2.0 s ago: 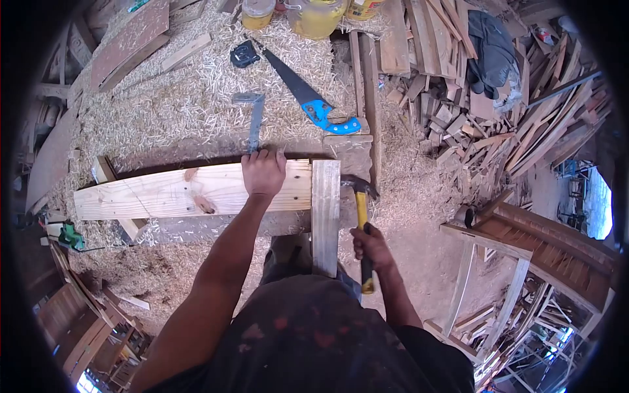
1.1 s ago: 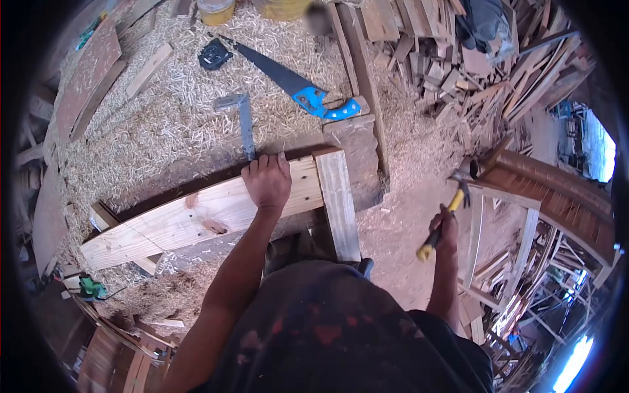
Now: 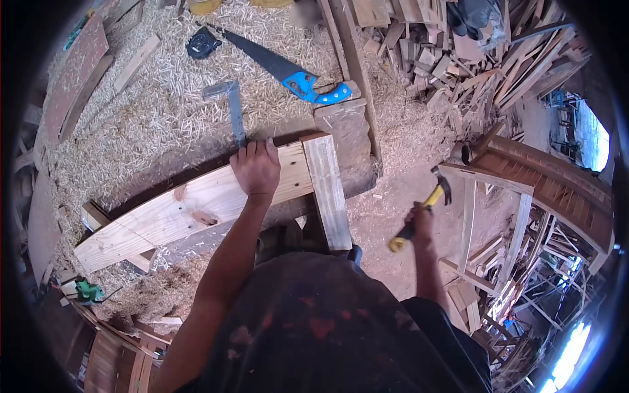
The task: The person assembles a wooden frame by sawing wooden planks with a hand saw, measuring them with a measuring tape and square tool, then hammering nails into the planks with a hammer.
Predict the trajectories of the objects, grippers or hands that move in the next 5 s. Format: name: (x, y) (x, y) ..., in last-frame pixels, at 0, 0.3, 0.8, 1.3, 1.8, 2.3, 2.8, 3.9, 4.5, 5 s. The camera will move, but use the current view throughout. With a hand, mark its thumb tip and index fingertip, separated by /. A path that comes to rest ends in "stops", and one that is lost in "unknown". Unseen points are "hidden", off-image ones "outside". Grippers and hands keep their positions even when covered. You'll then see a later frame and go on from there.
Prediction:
yellow-handled claw hammer: (426, 206) (391, 208) (397, 184) (389, 189) (364, 207) (362, 86) (325, 97) (337, 147) stops
long pine plank with attached leg: (192, 209) (189, 207) (188, 207) (189, 206) (186, 206) (185, 206) (184, 202) (186, 217) (183, 219) (180, 223)
left hand: (269, 142)/(264, 152) (268, 143)/(263, 152) (267, 145)/(262, 152) (265, 144)/(260, 153) (265, 144)/(260, 153) (264, 144)/(260, 154) (264, 146)/(260, 153) (283, 163)/(296, 145) (279, 164)/(295, 144) (278, 164)/(295, 143)
right hand: (409, 206)/(410, 213) (382, 215)/(387, 218) (383, 188)/(387, 191) (367, 195)/(372, 198) (349, 214)/(355, 216) (345, 95)/(356, 93) (333, 110)/(334, 104) (337, 184)/(325, 162) (327, 192)/(305, 178) (321, 177)/(303, 154)

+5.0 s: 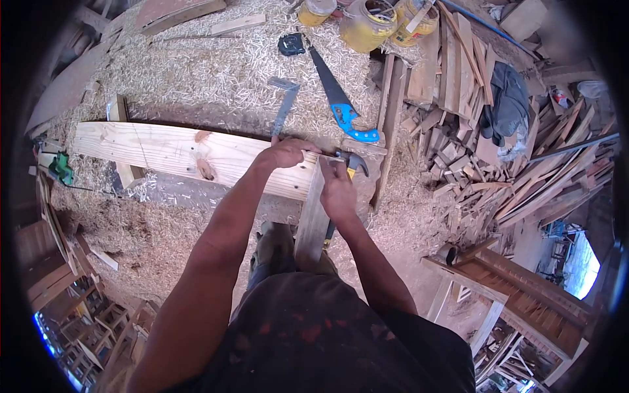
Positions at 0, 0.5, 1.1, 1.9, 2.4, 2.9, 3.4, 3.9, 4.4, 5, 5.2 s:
long pine plank with attached leg: (192, 154) (188, 153) (162, 148) (136, 144) (156, 154) (133, 158) (131, 155) (136, 156) (178, 167) (182, 170) (168, 167)
short wooden block with mortise slot: (122, 142) (122, 142) (122, 142) (121, 137) (116, 125) stops
left hand: (297, 160)/(318, 153) (296, 161)/(317, 153) (244, 163)/(252, 143) (135, 172)/(124, 171) (86, 177)/(83, 174) (83, 140)/(80, 136) (83, 142)/(77, 145) (86, 142)/(80, 145) (84, 144)/(80, 152) (122, 159)/(114, 157) (118, 151)/(105, 153)
right hand: (327, 187)/(322, 161) (327, 183)/(324, 158) (313, 181)/(327, 159) (181, 183)/(170, 130) (207, 196)/(196, 144) (205, 196)/(198, 145) (125, 129)/(126, 109) (122, 118)/(124, 95) (218, 60)/(235, 45) (430, 43)/(426, 38) (430, 45)/(428, 40)

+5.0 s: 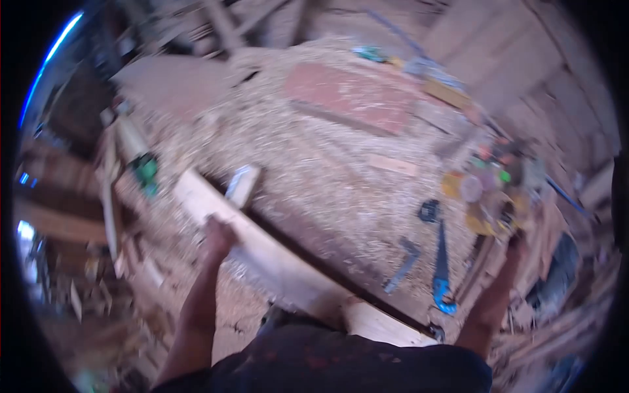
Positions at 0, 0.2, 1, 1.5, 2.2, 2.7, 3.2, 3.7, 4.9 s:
long pine plank with attached leg: (290, 275) (276, 273) (229, 238) (225, 240) (240, 253) (237, 250) (233, 246) (215, 224) (238, 229)
thin wooden glue stick: hidden hidden (228, 207) (208, 213) (210, 209) (211, 208) (208, 206) (200, 173) (162, 161)
left hand: (229, 231)/(219, 220) (230, 225)/(212, 214) (190, 177)/(183, 170) (189, 177)/(183, 170) (190, 178)/(185, 172) (190, 178)/(185, 172) (188, 177)/(183, 170) (183, 176)/(176, 177) (176, 180)/(172, 180)
right hand: (522, 233)/(521, 224) (523, 245)/(523, 238) (222, 249)/(235, 226) (192, 250)/(213, 232) (191, 239)/(210, 220) (191, 239)/(211, 221) (197, 233)/(209, 211) (201, 211)/(202, 195) (160, 153)/(161, 155)

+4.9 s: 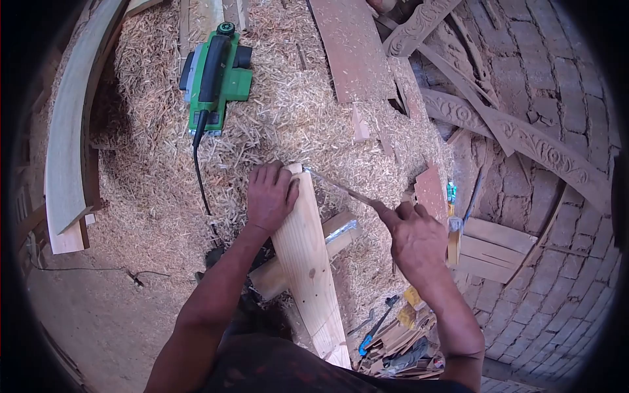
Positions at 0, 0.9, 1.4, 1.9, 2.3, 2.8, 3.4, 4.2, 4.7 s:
long pine plank with attached leg: (310, 275) (309, 272) (318, 289) (362, 332) (336, 329) (336, 329) (336, 329) (388, 313) (447, 354)
short wooden block with mortise slot: (305, 255) (305, 255) (305, 255) (305, 255) (305, 255) (305, 255) (308, 248) (324, 263) (327, 316)
thin wooden glue stick: (359, 196) (362, 160) (424, 234) (434, 314) (443, 338) hidden hidden hidden hidden
left hand: (296, 184)/(287, 174) (294, 183)/(289, 173) (290, 189)/(301, 173) (273, 181)/(265, 172) (221, 250)/(211, 243) (223, 345)/(211, 340) (280, 300)/(261, 278) (296, 301)/(291, 286) (340, 343)/(327, 340)
right hand: (401, 225)/(379, 202) (408, 160)/(399, 164) (450, 258)/(435, 240) (424, 333)/(424, 322) (424, 346)/(427, 342) (427, 320)/(430, 318) (370, 342)/(371, 337) (372, 363)/(371, 364) (403, 392)/(400, 386)

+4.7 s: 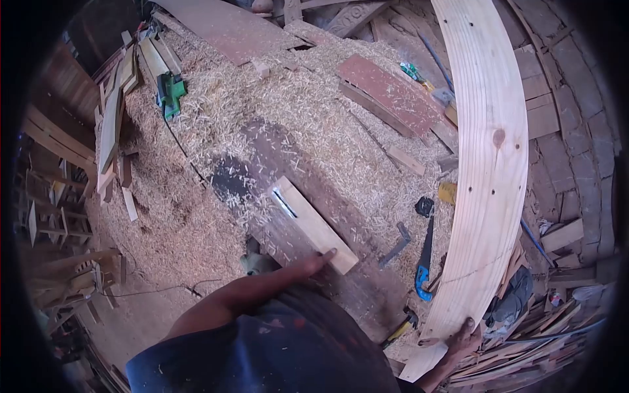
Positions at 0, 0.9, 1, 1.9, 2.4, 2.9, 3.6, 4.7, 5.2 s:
long pine plank with attached leg: (488, 196) (412, 289) (408, 289) (386, 270) outside (316, 300) (287, 205) (257, 129) (287, 166)
left hand: (334, 250)/(331, 260) (391, 281)/(420, 250) (390, 281)/(401, 256) (420, 344)/(438, 322) unknown
right hand: (471, 319)/(470, 315) (415, 298)/(428, 299) (414, 298)/(428, 297) (470, 390)/(476, 374) unknown

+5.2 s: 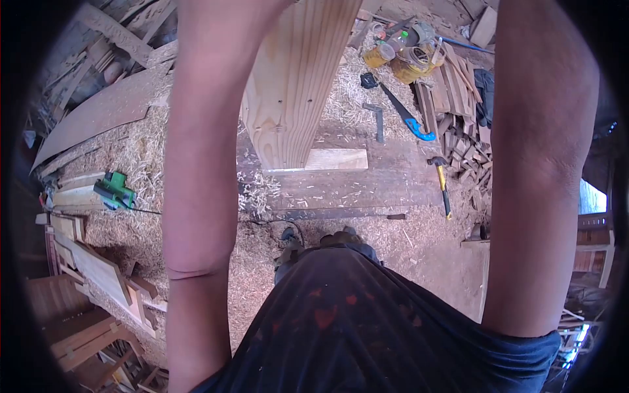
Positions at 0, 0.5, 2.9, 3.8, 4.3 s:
yellow-handled claw hammer: (443, 184) (443, 184) (345, 230) (614, 186) hidden
long pine plank with attached leg: (300, 49) (309, 35) (312, 106) hidden (294, 64)
right hand: outside (507, 14)/(505, 2) (342, 228)/(349, 224) unknown

